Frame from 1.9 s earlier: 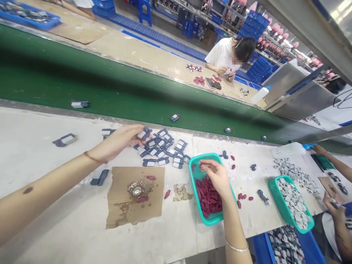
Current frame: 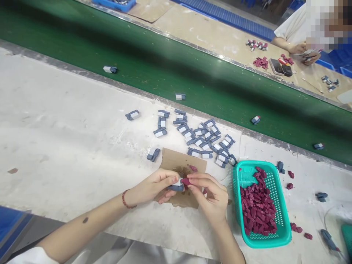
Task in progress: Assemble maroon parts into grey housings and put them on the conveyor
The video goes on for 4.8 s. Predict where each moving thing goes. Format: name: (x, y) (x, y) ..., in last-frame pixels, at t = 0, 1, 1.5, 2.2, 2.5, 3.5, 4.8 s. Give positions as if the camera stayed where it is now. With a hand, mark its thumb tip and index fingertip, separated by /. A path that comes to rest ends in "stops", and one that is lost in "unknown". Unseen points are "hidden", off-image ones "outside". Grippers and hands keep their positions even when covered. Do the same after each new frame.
grey housing: (176, 186) (178, 180) (206, 104) (291, 135) stops
grey housing: (180, 97) (180, 97) (180, 97) (240, 125) (221, 163) (171, 167) (183, 181)
maroon part: (186, 181) (191, 184) (211, 105) (251, 121) (293, 137) stops
maroon part: hidden hidden hidden hidden (265, 185) hidden (190, 181)
left hand: (181, 176)/(175, 191) (184, 180)/(179, 190) (200, 106)/(200, 101) (224, 118)/(226, 116) (207, 155)/(203, 146) (177, 163)/(177, 165) (181, 181)/(185, 178)
right hand: (191, 183)/(186, 183) (188, 182)/(186, 184) (192, 184)/(188, 173) (264, 186)/(254, 182) (257, 182)/(250, 177) (180, 176)/(178, 183) (190, 173)/(187, 182)

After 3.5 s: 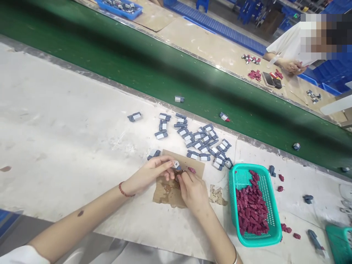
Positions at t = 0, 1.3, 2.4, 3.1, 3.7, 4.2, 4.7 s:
grey housing: (177, 166) (179, 178) (221, 115) stops
grey housing: (179, 99) (179, 99) (230, 123) (171, 154) (170, 169) (174, 178) (178, 177)
maroon part: hidden (192, 180) (225, 118) stops
maroon part: hidden hidden (266, 194) (181, 179) (183, 176) (178, 178) (185, 179)
left hand: (179, 163)/(178, 166) (182, 181)/(185, 179) (225, 125)/(228, 124) (174, 156)/(172, 150) (175, 167)/(173, 164) (178, 170)/(170, 176) (183, 182)/(183, 182)
right hand: (180, 177)/(177, 184) (190, 174)/(187, 182) (249, 187)/(244, 182) (182, 181)/(177, 185) (186, 179)/(183, 182) (183, 183)/(175, 186) (185, 181)/(177, 184)

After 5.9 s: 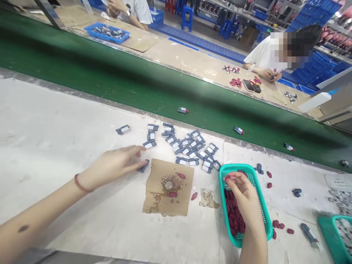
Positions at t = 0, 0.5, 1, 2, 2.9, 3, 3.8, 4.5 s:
grey housing: (144, 166) (140, 156) (149, 167) (154, 188) (171, 188) (175, 182) (180, 112) (187, 116)
maroon part: (225, 179) (174, 180) (163, 180) (163, 182) (178, 188) (185, 183) (184, 114) (191, 119)
maroon part: hidden hidden hidden hidden hidden hidden (233, 184) (178, 184)
left hand: (148, 158)/(146, 154) (144, 160)/(146, 155) (156, 170)/(155, 168) (160, 181)/(160, 201) (171, 193)/(161, 201) (174, 184)/(170, 186) (181, 111)/(181, 108) (168, 123)/(171, 128)
right hand: (227, 178)/(226, 177) (180, 182)/(178, 181) (169, 187)/(162, 186) (171, 186)/(167, 188) (178, 190)/(172, 190) (200, 190)/(192, 187) (232, 186)/(229, 185) (180, 184)/(177, 187)

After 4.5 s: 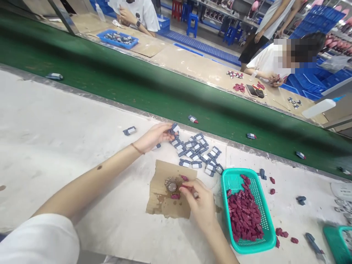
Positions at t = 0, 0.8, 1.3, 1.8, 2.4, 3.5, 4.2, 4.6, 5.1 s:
grey housing: (174, 130) (155, 168) (159, 177) (157, 182) (160, 183) (192, 121) stops
grey housing: (54, 76) (54, 76) (54, 76) (54, 76) (54, 76) (54, 76) (134, 98) (148, 148) (154, 160)
maroon part: (181, 186) (161, 176) (164, 171) (158, 173) (163, 179) (192, 117) stops
maroon part: hidden hidden hidden hidden hidden hidden (203, 191) (168, 181) (166, 182)
left hand: (174, 126)/(176, 131) (161, 171)/(166, 170) (161, 180)/(168, 183) (162, 189)/(169, 195) (165, 194)/(162, 203) (172, 119)/(173, 116) (137, 100)/(142, 101) (164, 155)/(163, 154) (166, 167)/(164, 165)
right hand: (183, 186)/(180, 189) (172, 185)/(168, 193) (177, 180)/(175, 182) (172, 181)/(170, 186) (167, 186)/(166, 193) (232, 193)/(227, 195) (205, 183)/(203, 189) (173, 183)/(170, 187) (171, 184)/(168, 191)

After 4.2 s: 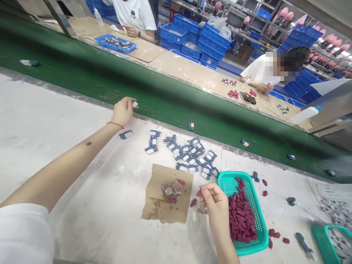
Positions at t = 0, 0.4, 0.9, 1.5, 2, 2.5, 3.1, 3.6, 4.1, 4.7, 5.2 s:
grey housing: (134, 103) (151, 153) (154, 165) (156, 172) (160, 185) (161, 186) (182, 134) (194, 123) stops
grey housing: (155, 133) (155, 133) (155, 133) (155, 133) (155, 133) (155, 133) (155, 133) (155, 133) (152, 133) (161, 175) (160, 175)
maroon part: (200, 193) (166, 184) (164, 185) (168, 184) (168, 185) (167, 188) (183, 132) hidden hidden (197, 120) (197, 120)
maroon part: hidden hidden hidden hidden hidden hidden hidden hidden (227, 196) (167, 188) (165, 189)
left hand: (134, 103)/(140, 105) (162, 158)/(160, 158) (163, 170)/(161, 168) (163, 178)/(166, 176) (165, 190)/(171, 188) (166, 192)/(173, 191) (179, 135)/(178, 128) (161, 129)/(163, 125) (158, 137)/(154, 134) (163, 174)/(161, 171) (162, 174)/(164, 175)
right hand: (202, 185)/(200, 191) (170, 186)/(167, 191) (168, 187)/(164, 194) (172, 185)/(170, 190) (174, 186)/(172, 190) (169, 191)/(165, 194) (229, 201)/(222, 198) (229, 202)/(222, 204) (228, 194)/(223, 192) (169, 188)/(165, 192) (167, 187)/(163, 195)

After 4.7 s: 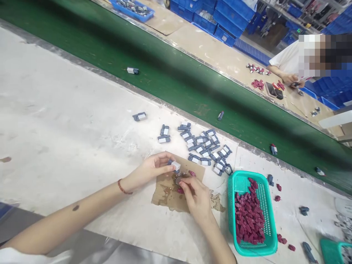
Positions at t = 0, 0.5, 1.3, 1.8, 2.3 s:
grey housing: (174, 166) (173, 166) (174, 181) (174, 185) (174, 185)
maroon part: (180, 181) (177, 180) (190, 180) (184, 183) (184, 186)
left hand: (178, 167)/(175, 162) (177, 167)/(177, 167) (176, 183)/(178, 185) (178, 188)/(179, 189) (177, 189)/(175, 193)
right hand: (183, 181)/(178, 185) (180, 180)/(175, 186) (193, 176)/(190, 180) (187, 180)/(183, 182) (186, 184)/(183, 184)

